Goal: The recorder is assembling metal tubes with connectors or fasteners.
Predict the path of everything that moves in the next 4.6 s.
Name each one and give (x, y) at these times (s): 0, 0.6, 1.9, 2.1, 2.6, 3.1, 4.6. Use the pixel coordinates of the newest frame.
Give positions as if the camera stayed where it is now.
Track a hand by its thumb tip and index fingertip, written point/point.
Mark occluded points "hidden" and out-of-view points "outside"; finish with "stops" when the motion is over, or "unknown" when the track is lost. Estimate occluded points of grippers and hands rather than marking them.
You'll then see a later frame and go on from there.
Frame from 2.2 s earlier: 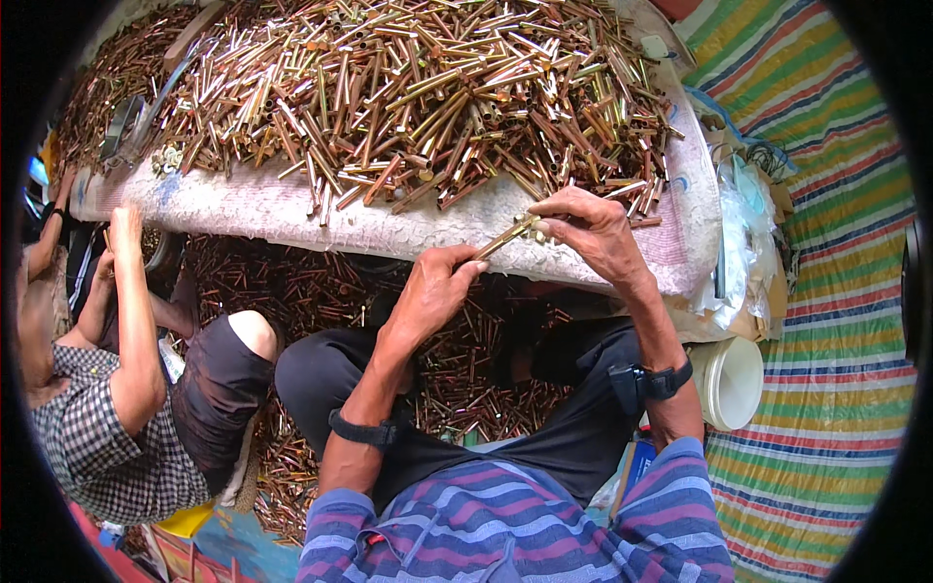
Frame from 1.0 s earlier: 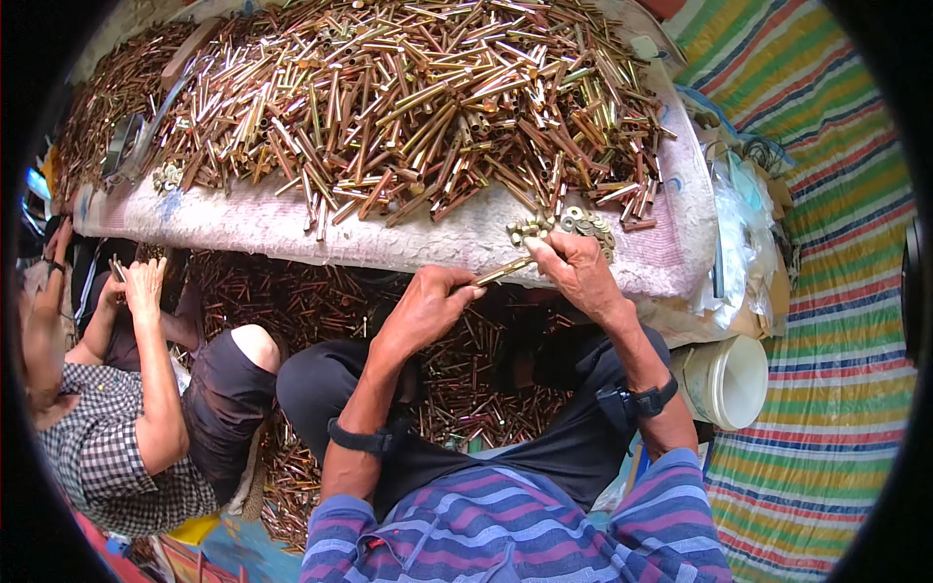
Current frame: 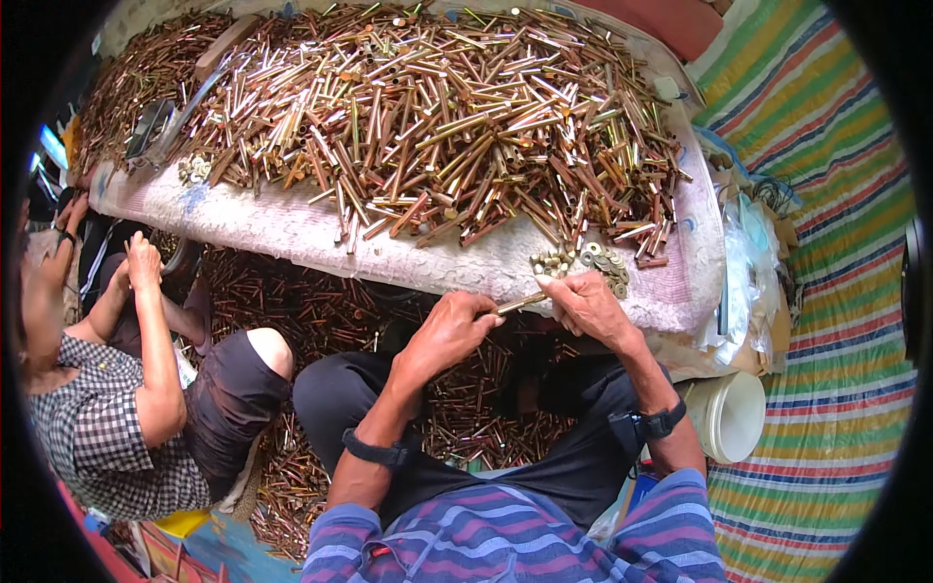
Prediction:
brass threaded bolt: hidden hidden (500, 260) (507, 265) (509, 267) (505, 270) (514, 283)
flat metal washer: hidden hidden hidden hidden (591, 249) (589, 250) (535, 267)
left hand: (499, 319)/(494, 310) (503, 328)/(495, 318) (514, 318)/(523, 280) (509, 310)/(521, 288) (505, 302)/(510, 300) (503, 301)/(508, 301) (497, 304)/(502, 298)
right hand: (546, 285)/(555, 313) (562, 178)/(564, 175) (511, 291)/(506, 288) (515, 296)/(508, 292) (589, 264)/(596, 250) (585, 265)/(599, 253) (541, 272)/(532, 257)

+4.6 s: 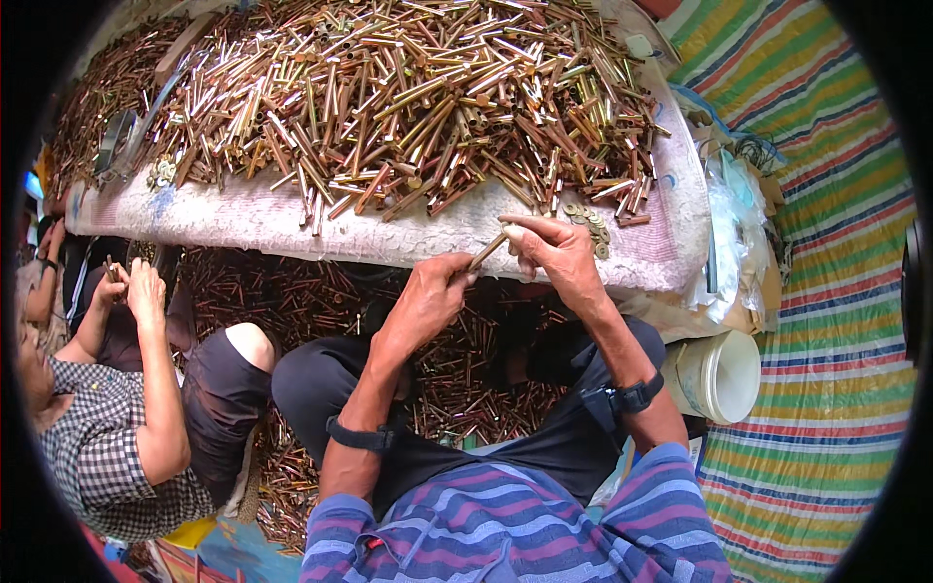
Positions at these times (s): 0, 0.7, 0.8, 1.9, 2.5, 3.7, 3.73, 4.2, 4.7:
brass threaded bolt: (487, 251) (480, 233) (479, 233) (480, 244) (470, 240) (475, 240) (475, 240) (477, 245) (483, 260)
brass sleeve tube: hidden (506, 182) (507, 184) (513, 205) (482, 225) (487, 228) (487, 228) (489, 235) (497, 255)
flat metal washer: (507, 232) (468, 254) (468, 254) (470, 258) hidden hidden hidden hidden hidden
small brass cone nut: hidden hidden hidden hidden hidden (518, 214) (518, 214) (512, 219) (523, 247)
right hand: (514, 236)/(503, 222) (515, 194)/(531, 194) (520, 192)/(535, 193) (504, 219)/(505, 222) (520, 220)/(513, 206) (529, 220)/(517, 205) (528, 220)/(516, 205) (521, 226)/(512, 209) (522, 251)/(527, 245)

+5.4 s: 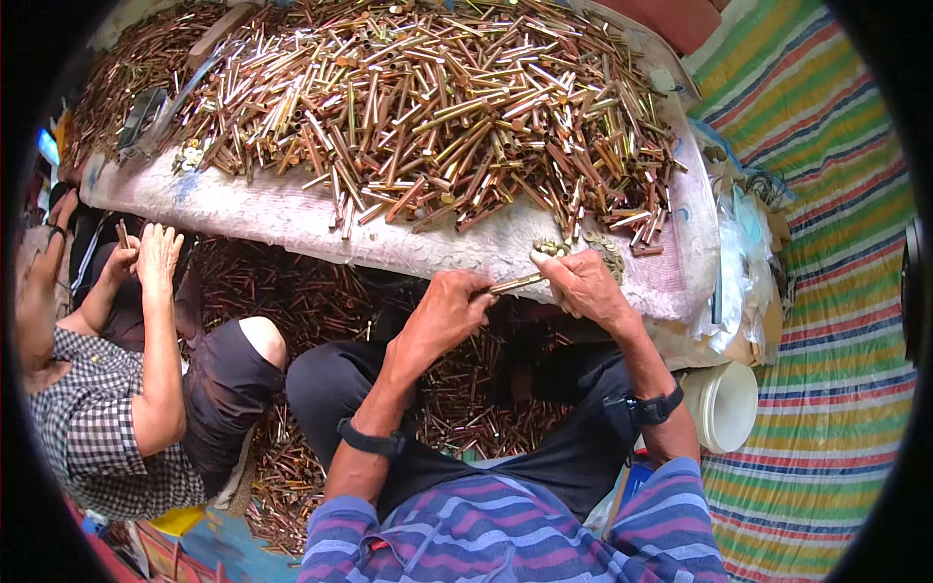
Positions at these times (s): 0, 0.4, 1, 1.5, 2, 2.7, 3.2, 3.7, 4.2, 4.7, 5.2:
brass threaded bolt: (504, 287) (495, 317) hidden hidden hidden hidden hidden hidden hidden hidden hidden
brass sleeve tube: (518, 283) (498, 309) hidden hidden hidden hidden hidden hidden hidden hidden hidden
brass threaded bolt: hidden hidden hidden (476, 149) (515, 258) (494, 238) (500, 245) (506, 253) (514, 265) (517, 269) (512, 254)
flat metal washer: hidden hidden hidden hidden hidden hidden hidden (604, 271) (605, 252) (544, 247) (492, 271)
left hand: (485, 292)/(490, 282) (501, 292)/(493, 279) (488, 281)/(484, 271) (485, 275)/(482, 270) (499, 282)/(497, 262) (485, 267)/(490, 273) (488, 273)/(491, 285) (491, 278)/(491, 284) (497, 288)/(498, 290) (501, 290)/(501, 297) (494, 281)/(496, 287)
right hand: (542, 260)/(556, 297) (534, 240)/(541, 268) (488, 137)/(496, 127) (494, 138)/(496, 138) (545, 240)/(541, 235) (587, 233)/(591, 229) (593, 276)/(600, 259) (604, 278)/(615, 273) (608, 260)/(605, 254) (553, 244)/(542, 242) (563, 232)/(561, 223)

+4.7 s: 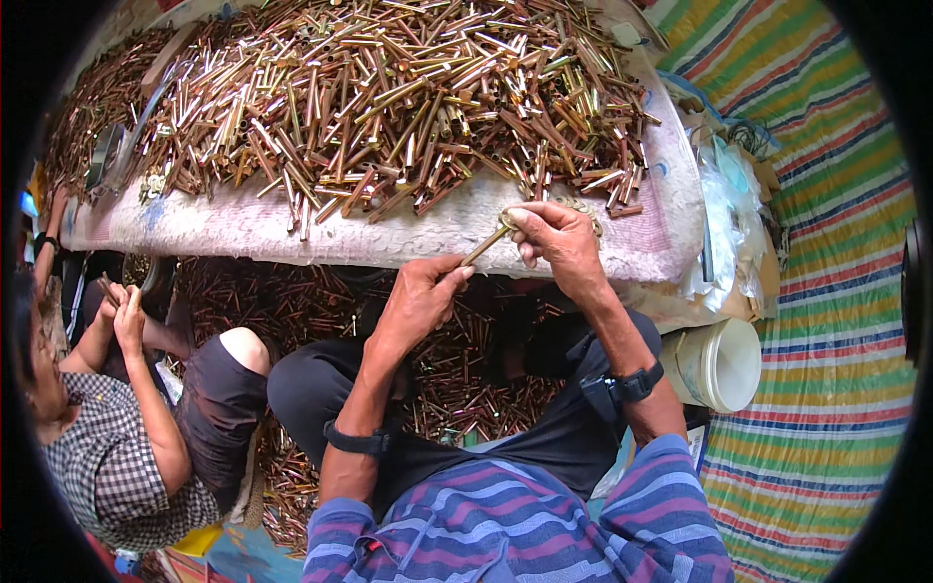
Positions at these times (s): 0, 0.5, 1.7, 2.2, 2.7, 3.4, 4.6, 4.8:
flat metal washer: (509, 220) (457, 252) (475, 243) (475, 245) (479, 250) hidden hidden hidden
brass sleeve tube: hidden hidden (536, 209) (543, 211) (534, 221) (488, 233) stops
small brass cone nut: hidden hidden hidden hidden hidden hidden (537, 188) (525, 214)
right hand: (517, 216)/(507, 215) (529, 202)/(527, 193) (575, 204)/(568, 201) (581, 205)/(575, 202) (576, 207)/(567, 203) (538, 202)/(526, 199) (539, 195)/(540, 190) (536, 214)/(531, 207)

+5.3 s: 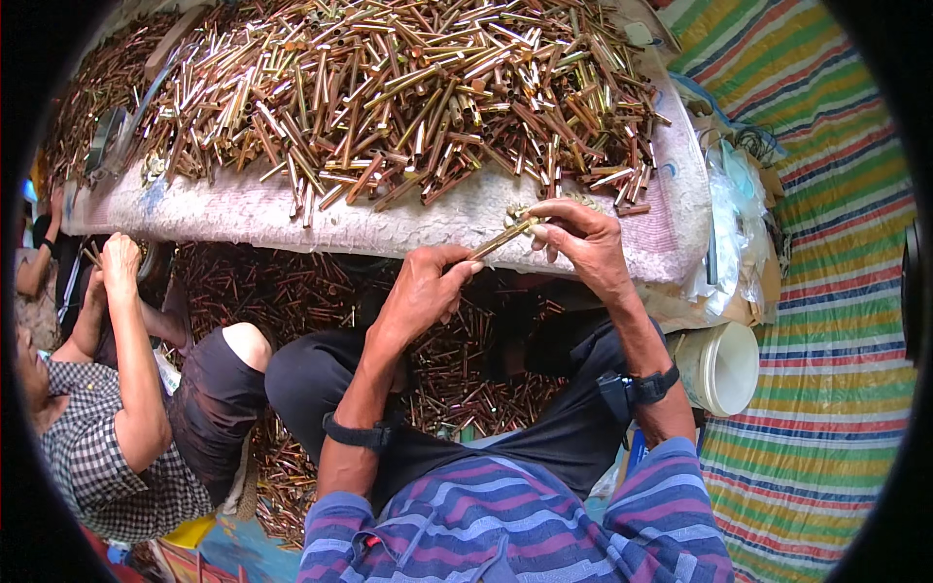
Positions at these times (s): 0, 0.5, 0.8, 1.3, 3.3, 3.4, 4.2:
brass threaded bolt: (490, 246) (489, 253) (491, 259) (494, 263) (479, 282) (480, 282) (479, 292)
brass sleeve tube: (504, 238) (503, 246) (504, 251) (508, 255) (491, 276) (493, 276) (493, 286)
small brass cone nut: (531, 222) (530, 233) (532, 237) (534, 242) (517, 266) (519, 266) (520, 278)
left hand: (475, 264)/(478, 263) (475, 270)/(477, 272) (478, 274)/(474, 279) (478, 281)/(472, 289) (466, 299)/(453, 295) (469, 298)/(455, 295) (472, 304)/(462, 304)
right hand: (545, 230)/(531, 213) (540, 238)/(533, 226) (541, 245)/(532, 231) (543, 250)/(534, 237) (526, 264)/(517, 266) (529, 264)/(519, 263) (530, 270)/(533, 289)

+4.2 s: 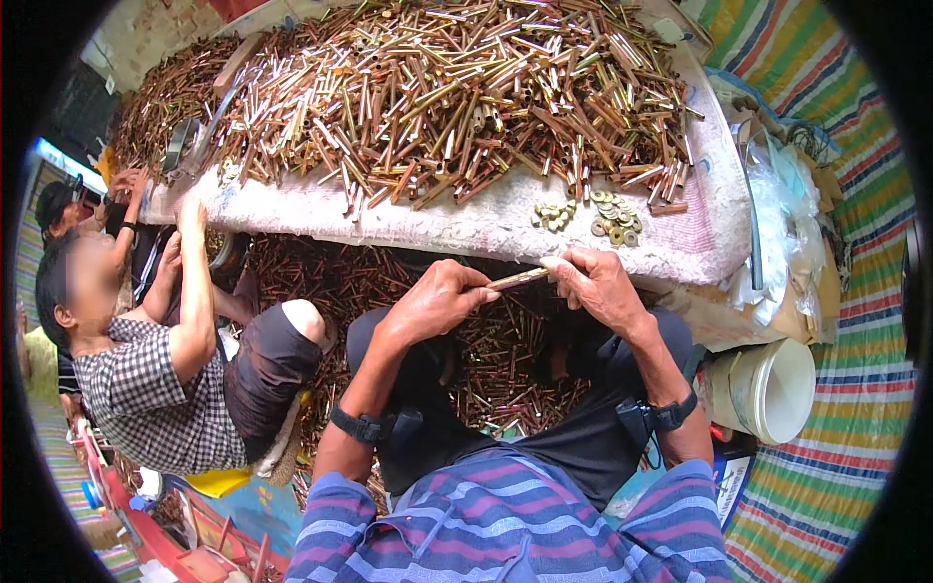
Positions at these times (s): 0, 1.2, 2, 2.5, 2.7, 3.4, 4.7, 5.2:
brass threaded bolt: hidden hidden hidden hidden hidden (469, 154) (513, 244) (516, 241)
flat metal washer: hidden hidden hidden hidden hidden hidden (606, 198) (551, 221)
left hand: (496, 293)/(490, 295) (495, 283)/(490, 284) (479, 287)/(477, 278) (505, 297)/(495, 287) (503, 293)/(491, 276) (482, 260)/(471, 246) (486, 262)/(479, 265) (491, 259)/(492, 264)
right hand: (551, 263)/(557, 283) (543, 261)/(551, 285) (522, 260)/(549, 299) (475, 148)/(475, 139) (464, 133)/(460, 129) (503, 155)/(506, 150) (599, 199)/(607, 189) (559, 213)/(554, 221)

